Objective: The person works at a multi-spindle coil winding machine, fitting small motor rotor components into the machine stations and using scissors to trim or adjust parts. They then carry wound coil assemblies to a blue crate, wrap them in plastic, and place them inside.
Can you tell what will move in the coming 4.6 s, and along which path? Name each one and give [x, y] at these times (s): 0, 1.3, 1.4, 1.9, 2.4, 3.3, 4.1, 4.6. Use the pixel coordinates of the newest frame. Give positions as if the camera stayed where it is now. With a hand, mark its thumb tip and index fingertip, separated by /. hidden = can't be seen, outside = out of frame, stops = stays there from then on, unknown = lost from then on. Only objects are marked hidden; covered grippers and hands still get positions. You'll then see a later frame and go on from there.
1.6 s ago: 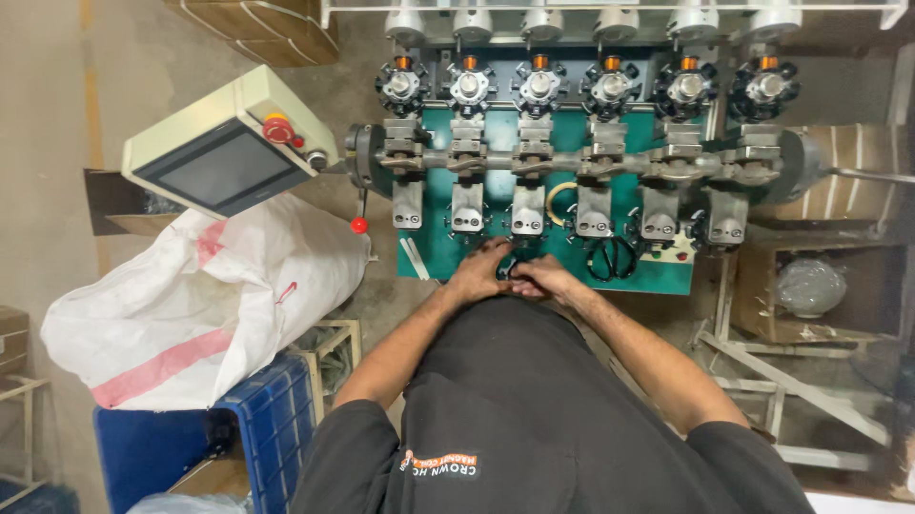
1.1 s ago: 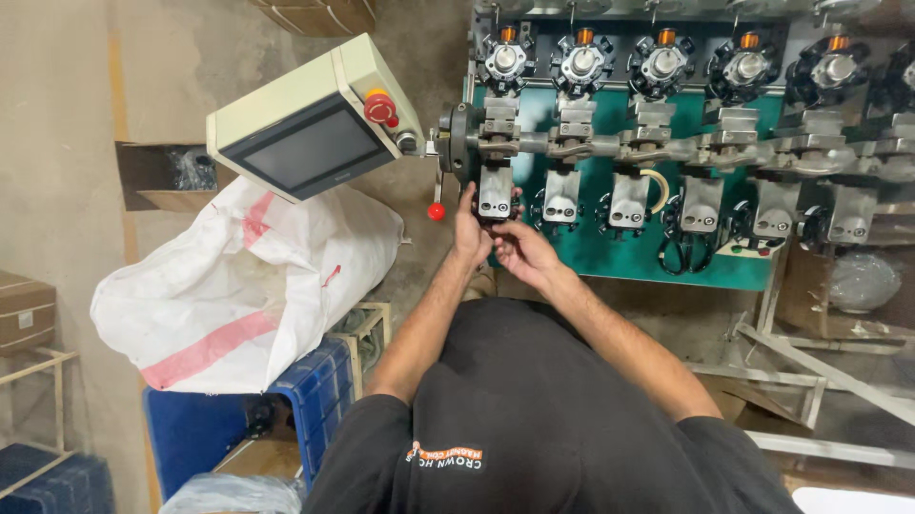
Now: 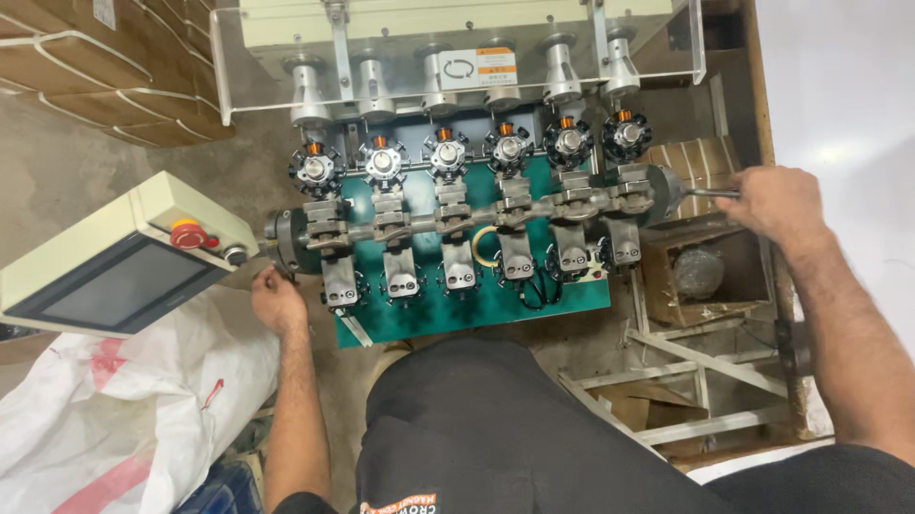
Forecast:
roll of masking tape: [489, 247] [489, 247] [489, 247] [489, 247] [385, 335] [435, 375] [429, 366] [420, 380]
short lever with red ball knob: [272, 281] [311, 306] [311, 306] [303, 299] [307, 318] stops
long lever with red oval knob: [751, 196] [757, 173] [757, 173] [757, 173] [757, 173] hidden hidden hidden
left hand: [271, 262]/[272, 262] [274, 290]/[283, 277] [272, 290]/[283, 276] [262, 281]/[280, 269] [373, 297]/[405, 316] [423, 308]/[414, 296] [428, 351]/[422, 346] [415, 310]/[403, 299]
right hand: [718, 202]/[737, 189] [611, 270]/[612, 257] [593, 281]/[604, 270] [502, 271]/[504, 263] [392, 355]/[386, 344] [423, 340]/[427, 347] [423, 354]/[425, 340] [421, 346]/[418, 347]

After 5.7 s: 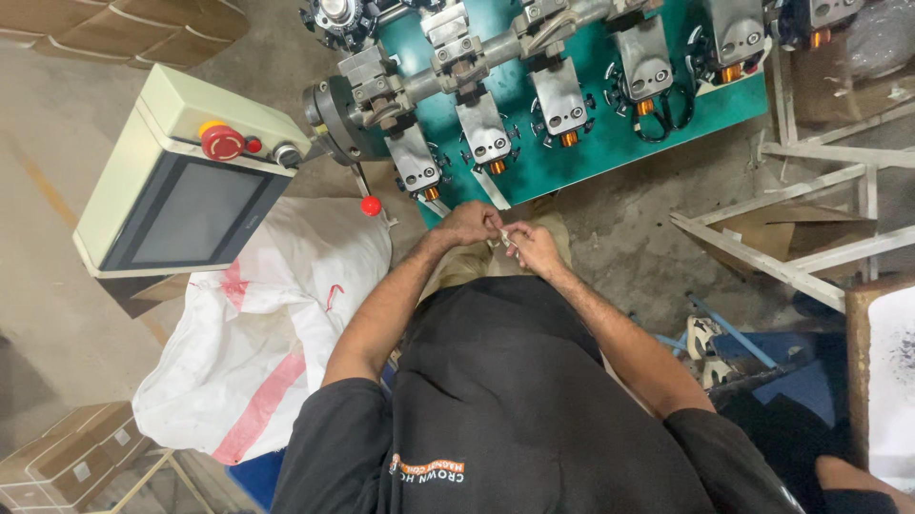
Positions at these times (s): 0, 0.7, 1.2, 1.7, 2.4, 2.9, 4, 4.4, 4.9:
roll of masking tape: [509, 244] [496, 244] [497, 234] [489, 243] [494, 245] [501, 242] [497, 251] [485, 253] [502, 255]
left hand: [507, 234]/[505, 226] [479, 167]/[461, 159] [500, 216]/[491, 217] [475, 162]/[457, 151] [452, 168]/[453, 165] [488, 202]/[477, 198] [451, 191]/[457, 185] [464, 211]/[457, 206] [440, 182]/[428, 171]
right hand: [508, 228]/[496, 226] [487, 208]/[485, 210] [492, 222]/[487, 201] [481, 207]/[477, 210] [479, 214]/[479, 219] [492, 214]/[480, 213] [481, 218]/[478, 219] [466, 225]/[468, 228] [487, 220]/[484, 220]

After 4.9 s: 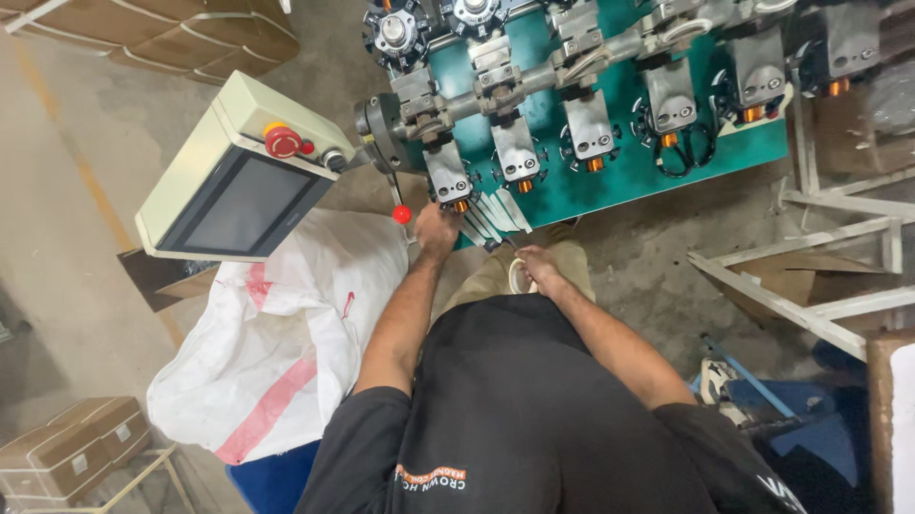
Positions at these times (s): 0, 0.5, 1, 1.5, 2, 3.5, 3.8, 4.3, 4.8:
roll of masking tape: [522, 277] [581, 198] [575, 151] stops
black-handled scissors: [683, 144] [683, 144] [683, 144] [678, 143] [674, 159] outside outside outside outside
left hand: [468, 203]/[457, 191] [425, 218]/[412, 226] [421, 253]/[424, 266] [526, 201]/[519, 199] [564, 218]/[561, 212] outside outside outside outside
right hand: [510, 242]/[507, 242] [568, 204]/[573, 181] [663, 135]/[693, 117] [624, 136]/[666, 138] [650, 150]/[651, 152] outside outside outside outside

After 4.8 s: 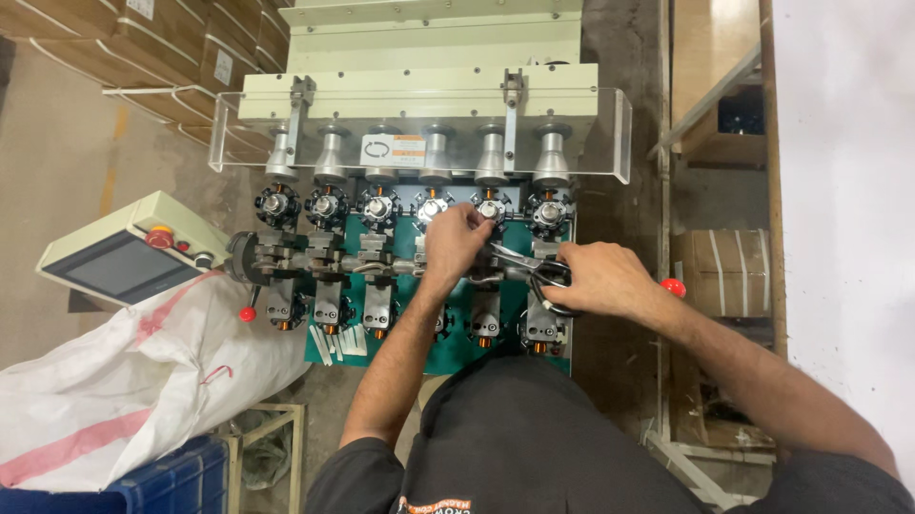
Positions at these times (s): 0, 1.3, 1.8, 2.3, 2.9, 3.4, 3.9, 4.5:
black-handled scissors: [533, 270] [456, 256] [467, 274] [450, 267] [383, 264] [383, 262] [314, 251] [338, 254]
left hand: [489, 223]/[481, 226] [435, 220]/[432, 221] [414, 215]/[415, 209] [399, 222]/[398, 216] [384, 198]/[387, 195] [361, 231]/[365, 218] [337, 201]/[339, 198] [317, 238]/[323, 228]
right hand: [550, 289]/[568, 265] [470, 272]/[492, 259] [487, 291]/[505, 281] [472, 283]/[490, 271] [414, 279]/[435, 268] [422, 277]/[442, 267] [356, 267]/[379, 256] [384, 270]/[405, 260]

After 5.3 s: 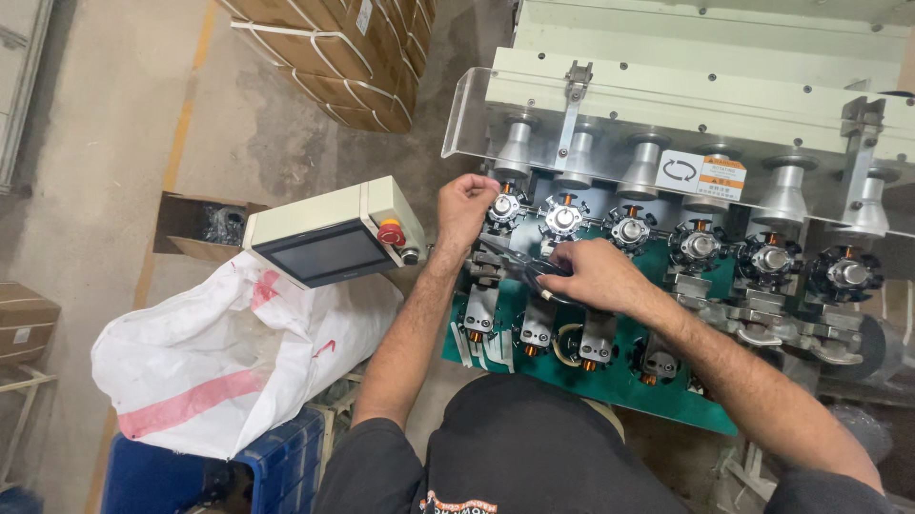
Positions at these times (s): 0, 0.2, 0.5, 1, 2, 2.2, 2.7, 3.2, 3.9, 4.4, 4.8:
black-handled scissors: [529, 266] [537, 276] [579, 316] [664, 410] [659, 380] stops
black motor rotor: [478, 326] [478, 326] [478, 326] [478, 327] [479, 328] [479, 334] [518, 406] [537, 409] [537, 385] [487, 383] [470, 409]
left hand: [495, 187]/[497, 184] [473, 213]/[475, 208] [477, 226]/[489, 218] [467, 270]/[470, 261] [468, 280]/[488, 281] [472, 282]/[490, 291] [521, 406]/[526, 370] [535, 365]/[546, 367] [541, 359]/[541, 338] [489, 366]/[491, 352] [484, 399]/[482, 383]
right hand: [543, 283]/[563, 273] [550, 291]/[569, 282] [587, 322]/[595, 307] [663, 418]/[675, 409] [506, 310]/[493, 306] [508, 315]/[494, 311] [519, 363]/[524, 389] [565, 391]/[562, 382] [551, 387]/[546, 379] [521, 381]/[521, 388] [520, 372]/[518, 378]

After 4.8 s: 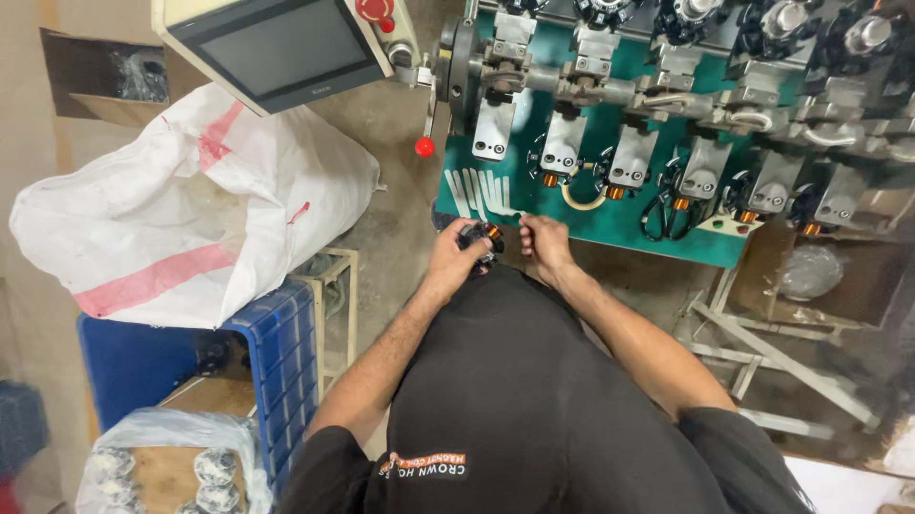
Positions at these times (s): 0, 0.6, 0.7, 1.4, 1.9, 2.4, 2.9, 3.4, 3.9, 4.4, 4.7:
black motor rotor: [482, 243] [550, 247] [553, 241] [514, 237] hidden hidden hidden hidden hidden hidden hidden
black motor rotor: [555, 164] [555, 164] [555, 164] [555, 164] [555, 176] [560, 228] [567, 249] [593, 250] [579, 237] [567, 210] [507, 211]
strip of masking tape: [505, 208] [591, 258] [599, 251] hidden hidden hidden hidden hidden hidden hidden hidden
left hand: [490, 240]/[485, 224] [550, 240]/[564, 221] [547, 235]/[569, 215] [496, 229]/[495, 217] [540, 120]/[545, 116] [548, 236]/[554, 199] [543, 203]/[554, 206] [551, 186]/[567, 198] [537, 180]/[560, 193] [545, 185]/[542, 166] [495, 200]/[495, 192]
right hand: [523, 214]/[521, 221] [585, 232]/[587, 237] [590, 214]/[597, 219] [527, 228]/[533, 230] [581, 169]/[557, 167] [547, 183]/[554, 214] [567, 209]/[561, 201] [590, 200]/[586, 188] [591, 216]/[584, 203] [552, 240]/[546, 231] [519, 225]/[518, 231]

